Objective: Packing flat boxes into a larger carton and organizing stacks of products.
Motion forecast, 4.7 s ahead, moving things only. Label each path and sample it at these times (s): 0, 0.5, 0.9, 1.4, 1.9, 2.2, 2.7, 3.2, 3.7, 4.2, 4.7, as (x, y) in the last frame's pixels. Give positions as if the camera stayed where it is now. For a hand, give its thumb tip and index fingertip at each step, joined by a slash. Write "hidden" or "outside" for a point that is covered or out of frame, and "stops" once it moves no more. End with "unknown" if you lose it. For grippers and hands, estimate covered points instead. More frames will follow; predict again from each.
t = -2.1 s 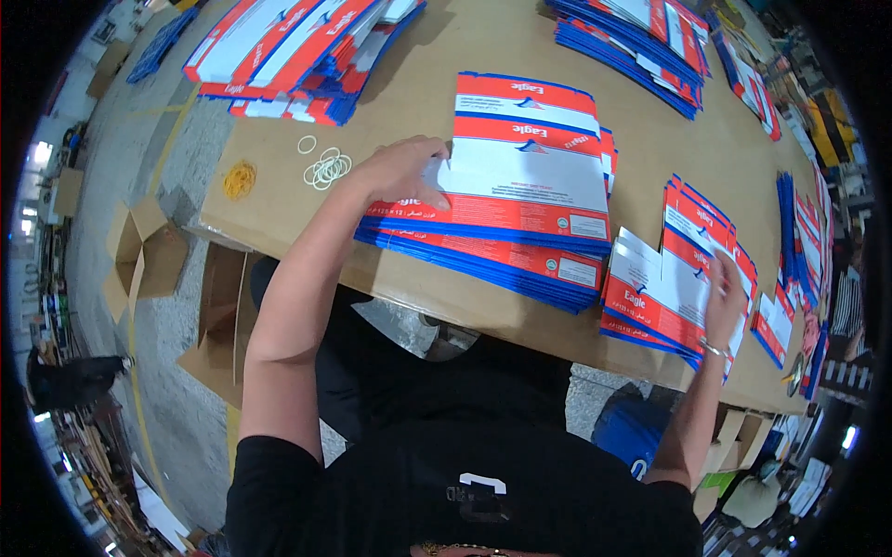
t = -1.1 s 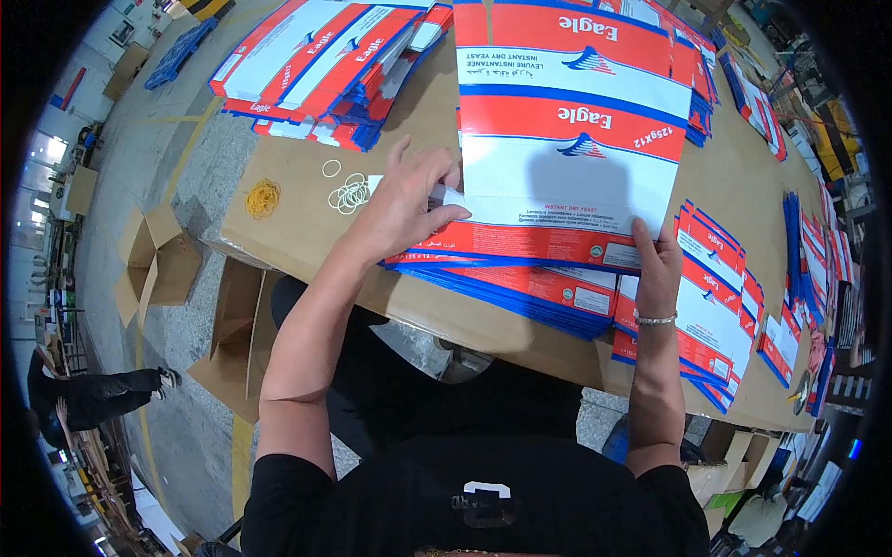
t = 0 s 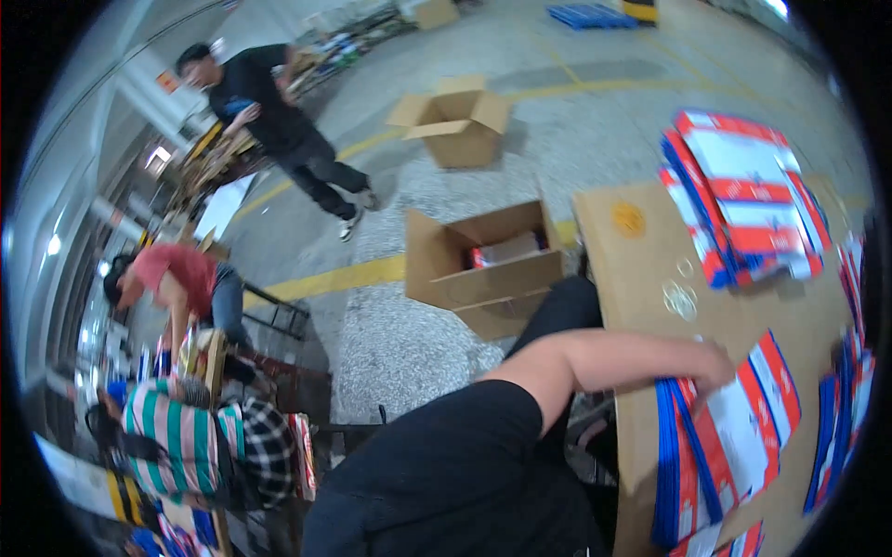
flat Eagle carton blank: (739, 425) (758, 379) (788, 381) (790, 423) outside outside outside outside outside hidden hidden
flat Eagle carton blank: hidden hidden hidden hidden (738, 404) (738, 404) (733, 404) (761, 410) (770, 417) (773, 431) (772, 439)
left hand: (675, 407)/(699, 375) (707, 388)/(732, 358) (723, 374)/(735, 357) (720, 377)/(732, 362) (673, 394)/(711, 353) (668, 390)/(713, 348) (689, 371)/(714, 344) (698, 385)/(719, 354) (705, 382)/(722, 362) (711, 379)/(715, 366) (711, 384)/(713, 377)
right hand: (745, 536)/(760, 526) (748, 448)/(764, 453) (758, 506)/(773, 488) (764, 501)/(766, 495) unknown

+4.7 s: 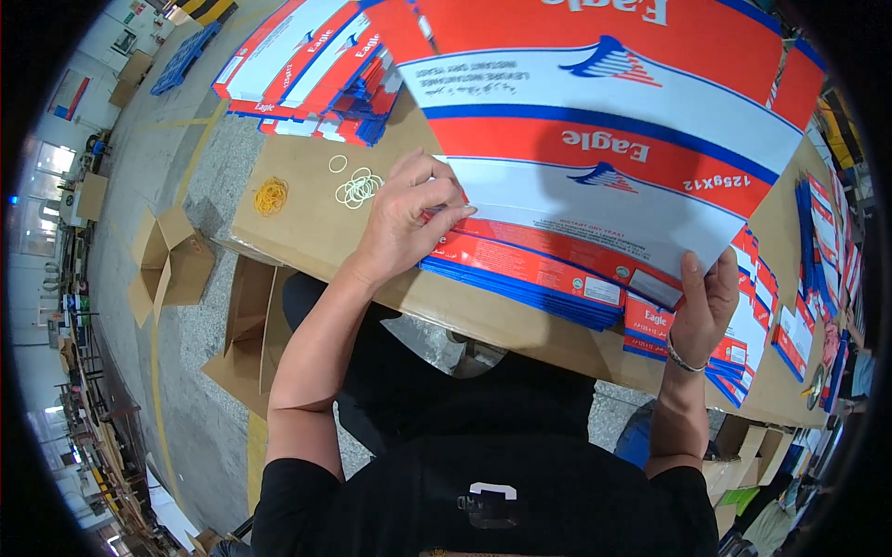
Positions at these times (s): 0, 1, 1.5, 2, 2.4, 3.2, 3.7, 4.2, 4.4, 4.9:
flat Eagle carton blank: (592, 174) (710, 287) (717, 292) (717, 292) (717, 292) (738, 313) (738, 306) hidden hidden hidden
bundle of flat Eagle cartons: (736, 327) (736, 327) (736, 327) (736, 327) (736, 327) (774, 310) (779, 314) (857, 266) (852, 204) (627, 30)
left hand: (466, 214)/(455, 210) (623, 353)/(658, 310) (626, 348)/(664, 321) (628, 321)/(665, 309) (627, 338)/(676, 315) (626, 329)/(670, 303) (643, 335)/(681, 299) (732, 247)/(713, 231) (706, 173)/(687, 156) (607, 100)/(539, 11)
right hand: (693, 260)/(697, 230) (737, 323)/(752, 324) (745, 332)/(761, 323) (751, 325)/(746, 345) (775, 346)/(776, 358) (768, 361)/(763, 351) (766, 357)/(764, 348) (749, 383)/(767, 376) (731, 344)/(749, 329) (679, 131)/(758, 28)

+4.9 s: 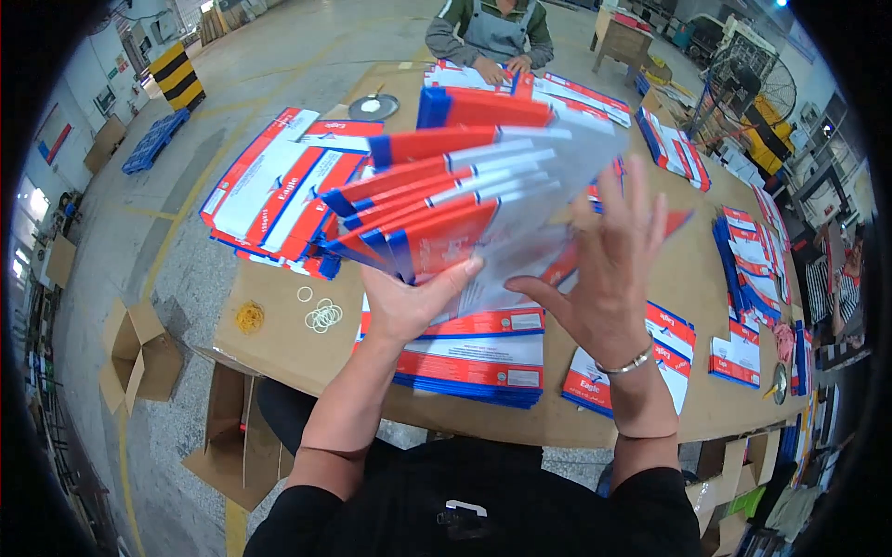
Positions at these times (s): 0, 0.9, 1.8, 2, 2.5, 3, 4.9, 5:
bundle of flat Eagle cartons: (495, 209) (490, 262) (509, 268) (506, 281) (508, 290) (511, 294) (500, 251) (503, 250)
left hand: (479, 268)/(438, 208) (457, 303)/(434, 248) (470, 293)/(447, 270) (470, 302)/(446, 276) (467, 296)/(445, 274) (475, 305)/(456, 278) (476, 260)/(419, 229) (481, 261)/(430, 229)
right hand: (532, 272)/(588, 179) (463, 298)/(489, 256) (489, 304)/(468, 284) (490, 317)/(474, 305) (483, 342)/(472, 325) (451, 359)/(469, 307) (446, 267)/(465, 212) (450, 270)/(472, 210)

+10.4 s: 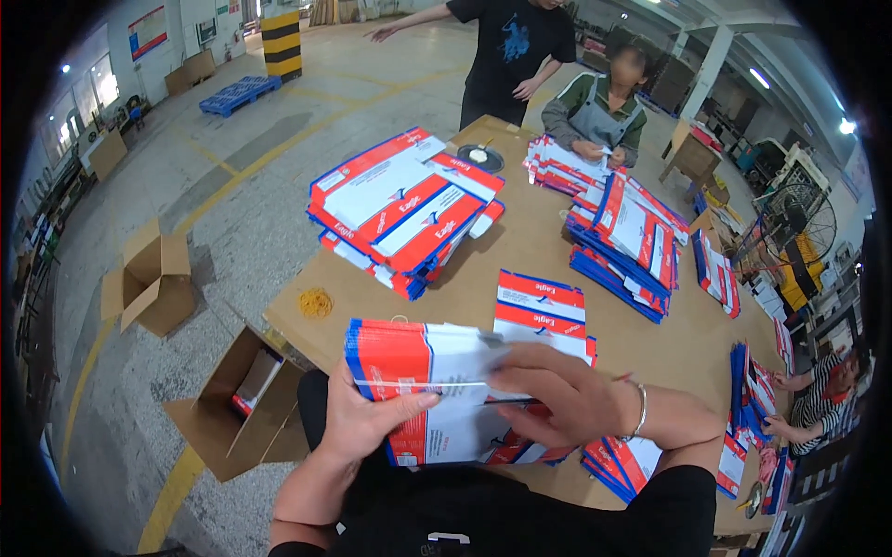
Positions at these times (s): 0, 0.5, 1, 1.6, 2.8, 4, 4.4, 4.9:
bundle of flat Eagle cartons: (453, 390) (494, 369) (542, 316) (531, 310) (620, 307) (412, 195) (416, 175) (400, 180)
white rubber band: (418, 384) (478, 384) (540, 299) (523, 294) (643, 282) (425, 236) (417, 224) (402, 225)
left hand: (439, 402)/(408, 343) (485, 394)/(451, 332) (541, 311)/(517, 271) (503, 332)/(485, 303) (521, 378)/(509, 358) (428, 377)/(419, 365) (424, 373)/(421, 367) (416, 374)/(414, 369)
right hand: (505, 410)/(490, 387) (552, 410)/(550, 391) (553, 338)/(564, 327) (541, 331)/(554, 320) (536, 362)/(534, 330) (477, 164)/(473, 168) (472, 167)/(459, 176) (447, 164)/(445, 171)

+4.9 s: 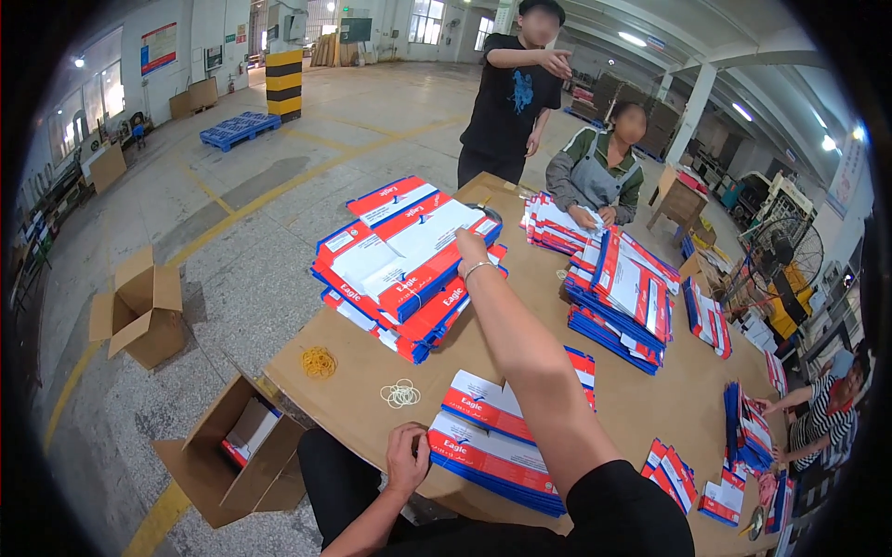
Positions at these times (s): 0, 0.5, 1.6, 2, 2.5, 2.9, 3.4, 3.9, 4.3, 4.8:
bundle of flat Eagle cartons: (407, 244) (421, 257) stops
flat Eagle carton blank: (502, 401) (502, 401) (545, 407) (558, 418) (573, 411) (584, 408) (585, 410) (576, 415) (575, 408) (566, 407)
left hand: (423, 438)/(421, 433) (427, 432)/(423, 415) (483, 428)/(489, 387) (490, 435)/(492, 395) (493, 429)/(500, 402) (501, 428)/(497, 413) (497, 428)/(506, 415) (486, 436)/(491, 422) (491, 437)/(507, 421) (496, 426)/(508, 405)
right hand: (454, 229)/(450, 235) (585, 427)/(601, 406) (562, 466)/(564, 449) (595, 448)/(601, 441) (605, 450)/(605, 435) (614, 448)/(614, 437) (615, 453)/(618, 441) (596, 446)/(601, 437) (600, 447)/(602, 438) (598, 439)/(598, 428)

